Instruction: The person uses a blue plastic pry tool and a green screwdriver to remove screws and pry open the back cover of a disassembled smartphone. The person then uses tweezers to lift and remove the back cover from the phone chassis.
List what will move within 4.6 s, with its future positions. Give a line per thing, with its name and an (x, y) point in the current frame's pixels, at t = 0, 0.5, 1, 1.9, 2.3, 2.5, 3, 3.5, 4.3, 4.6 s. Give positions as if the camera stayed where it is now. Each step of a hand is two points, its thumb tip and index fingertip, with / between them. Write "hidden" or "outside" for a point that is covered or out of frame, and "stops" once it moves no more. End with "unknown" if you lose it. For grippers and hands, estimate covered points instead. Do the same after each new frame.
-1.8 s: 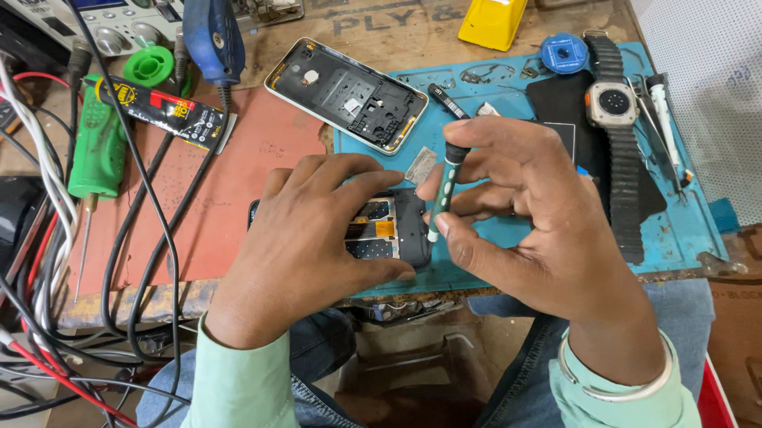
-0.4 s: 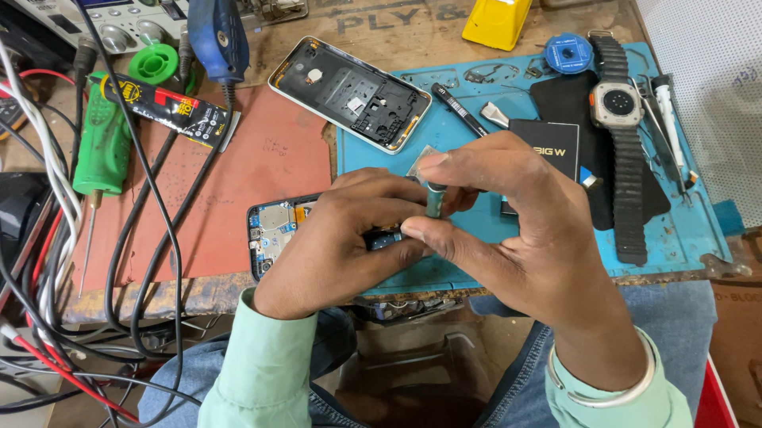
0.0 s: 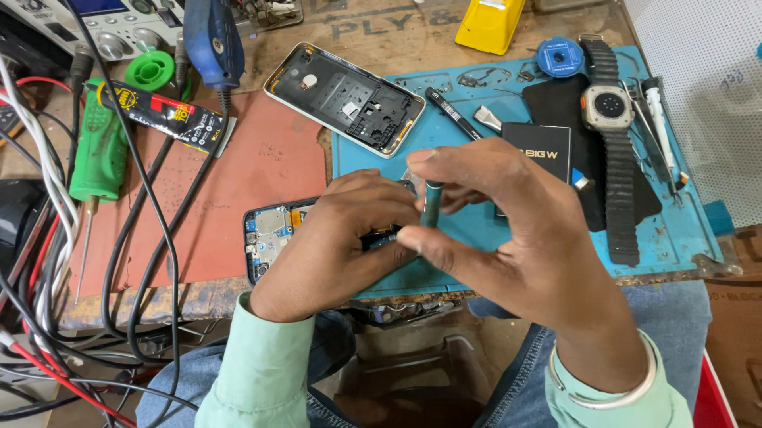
green precision screwdriver: (431, 206) (451, 194) hidden hidden hidden (441, 228) (447, 216) (452, 205) (449, 226) (458, 220)
left hand: (418, 253)/(420, 225) (423, 252)/(426, 227) (421, 251)/(423, 220) (376, 237)/(395, 187) (380, 234)/(393, 190) (379, 233)/(393, 189) (381, 236)/(398, 194) (385, 221)/(408, 204) (435, 254)/(433, 231) (435, 255)/(436, 237)
right hand: (408, 240)/(432, 163) (425, 195)/(448, 161) (399, 205)/(454, 206) (438, 230)/(439, 193) (468, 229)/(512, 184) (451, 242)/(426, 203) (458, 224)/(494, 194) (456, 236)/(511, 184) (452, 226)/(448, 182) (435, 256)/(386, 194)

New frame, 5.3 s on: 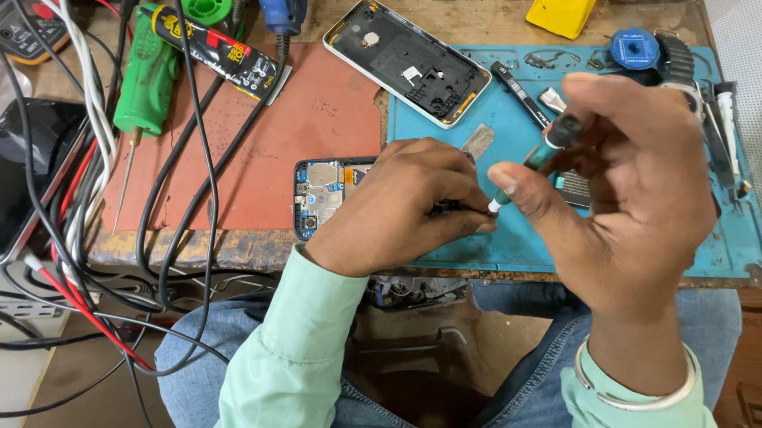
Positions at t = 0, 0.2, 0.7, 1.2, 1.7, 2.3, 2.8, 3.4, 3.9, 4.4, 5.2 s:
green precision screwdriver: (536, 160) (536, 170) (534, 171) (525, 185) (525, 187) (663, 159) (642, 160) (514, 176) (497, 186) (480, 200) (481, 197)
left hand: (484, 233)/(481, 217) (476, 234)/(490, 197) (447, 208)/(483, 139) (459, 237)/(478, 200) (473, 248)/(476, 232) (471, 194)/(467, 187) (424, 89)/(424, 34) (435, 243)/(448, 191) (440, 241)/(452, 195) (446, 241)/(455, 208) (445, 231)/(452, 213)
right hand: (511, 173)/(580, 107) (528, 176)/(588, 129) (516, 200)/(588, 116) (514, 218)/(578, 133) (511, 214)/(562, 139) (611, 182)/(626, 157) (597, 184)/(744, 105) (491, 203)/(574, 126) (477, 220)/(540, 142) (442, 242)/(524, 167) (452, 227)/(515, 169)

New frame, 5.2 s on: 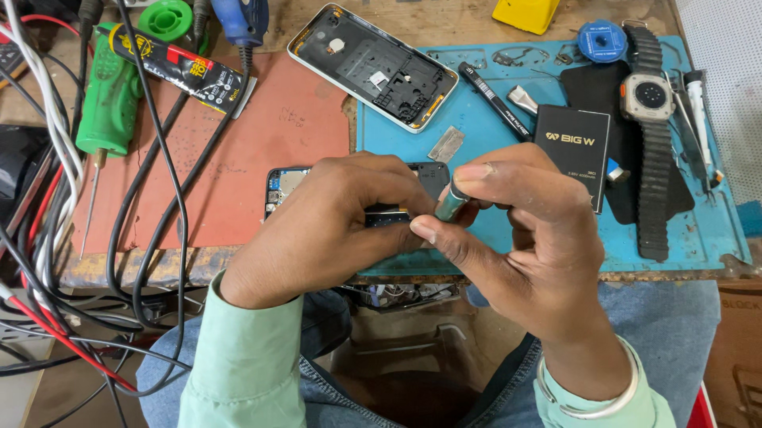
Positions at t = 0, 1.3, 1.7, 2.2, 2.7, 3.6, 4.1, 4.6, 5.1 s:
green precision screwdriver: (450, 202) (449, 196) (455, 192) (447, 188) (445, 194) (455, 191) (457, 194) (465, 179) (478, 173)
left hand: (421, 236)/(427, 218) (437, 237)/(433, 207) (430, 240)/(428, 208) (433, 236)/(427, 207) (436, 230)/(427, 206) (455, 236)/(425, 206) (444, 240)/(430, 201) (430, 264)/(433, 213) (428, 255)/(430, 222)
right hand: (426, 232)/(478, 173) (435, 219)/(483, 158) (427, 221)/(480, 160) (433, 216)/(472, 154) (432, 220)/(470, 160) (427, 226)/(494, 143) (438, 220)/(497, 149) (445, 214)/(499, 133) (457, 208)/(534, 110)

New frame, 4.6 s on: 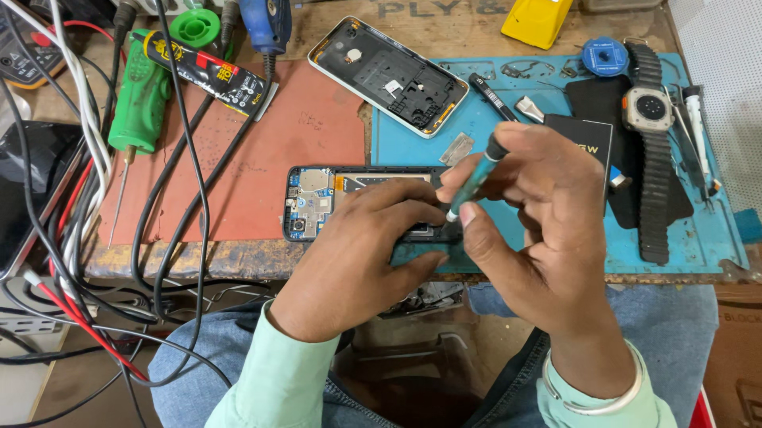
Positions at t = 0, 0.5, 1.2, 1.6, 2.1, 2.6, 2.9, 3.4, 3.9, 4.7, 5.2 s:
green precision screwdriver: (474, 181) (487, 175) (619, 128) (612, 129) (572, 139) (488, 164) (487, 168) (469, 184) (473, 180) (490, 166) (460, 174)
left hand: (438, 264)/(442, 215) (435, 256)/(438, 224) (416, 124)/(420, 109) (409, 71)/(409, 69) (409, 126)/(409, 116) (417, 201)/(426, 184) (420, 203)/(429, 186) (435, 229)/(454, 182) (438, 221)/(450, 182) (451, 215)/(456, 189) (439, 216)/(432, 194)
right hand: (454, 215)/(508, 138) (466, 208)/(541, 117) (570, 172)/(696, 123) (565, 169)/(693, 119) (532, 171)/(656, 95) (469, 195)/(539, 112) (468, 197)/(533, 125) (449, 209)/(491, 161) (441, 201)/(495, 153) (454, 188)/(529, 148) (446, 197)/(479, 145)

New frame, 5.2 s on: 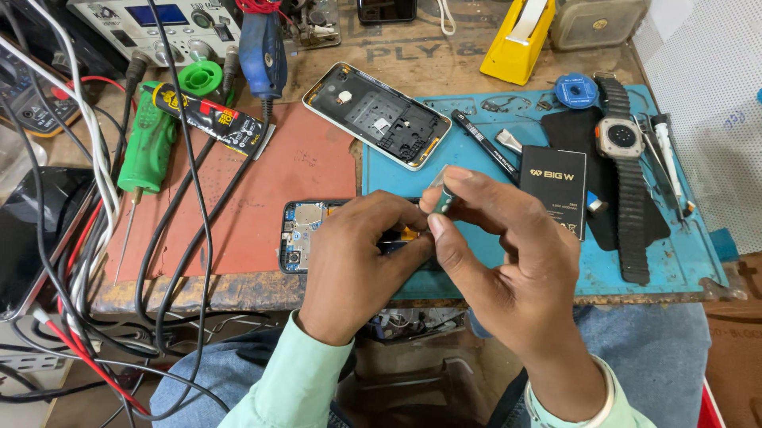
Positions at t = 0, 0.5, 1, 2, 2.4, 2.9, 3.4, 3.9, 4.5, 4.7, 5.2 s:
green precision screwdriver: (444, 203) (439, 203) (434, 214) (448, 204) (441, 207) (437, 210) (433, 212) (433, 211) (454, 205) (468, 213) (472, 220)
left hand: (430, 242)/(423, 221) (427, 244)/(429, 214) (424, 248)/(430, 218) (439, 239)/(434, 203) (448, 240)/(436, 206) (455, 241)/(428, 204) (465, 231)/(418, 200) (464, 244)/(421, 199) (452, 237)/(429, 208) (461, 243)/(437, 217) (462, 246)/(441, 220)
right hand: (434, 225)/(460, 177) (419, 221)/(453, 177) (413, 230)/(449, 183) (423, 226)/(466, 170) (414, 238)/(450, 174) (406, 249)/(445, 183) (403, 257)/(444, 182) (399, 259)/(444, 180) (429, 230)/(484, 167) (475, 205)/(518, 175) (475, 207)/(556, 165)

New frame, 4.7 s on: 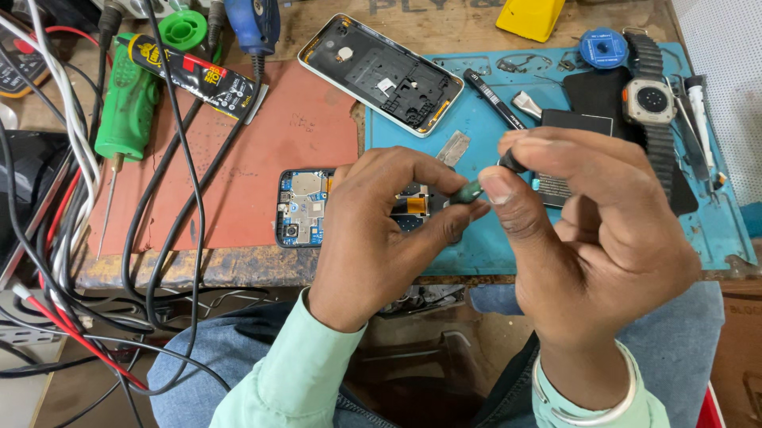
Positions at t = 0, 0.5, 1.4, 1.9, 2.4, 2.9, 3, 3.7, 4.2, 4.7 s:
green precision screwdriver: (482, 184) (484, 193) (468, 166) (471, 154) (510, 137) (635, 99) (635, 97) (722, 73) (682, 109) (683, 124)
left hand: (471, 218)/(447, 189) (472, 220)/(451, 192) (431, 225)/(446, 166) (421, 233)/(432, 194) (438, 221)/(433, 205) (411, 87)/(418, 86) (404, 78)/(414, 78) (403, 249)/(381, 152) (376, 259)/(367, 165) (426, 280)/(425, 164)
right hand: (490, 176)/(540, 142) (490, 178)/(585, 130) (464, 182)/(516, 123) (447, 186)/(515, 96) (490, 176)/(595, 94) (584, 146)/(741, 74) (587, 147)/(734, 75) (739, 116)/(746, 96) (684, 153)/(696, 113) (677, 157)/(705, 117)

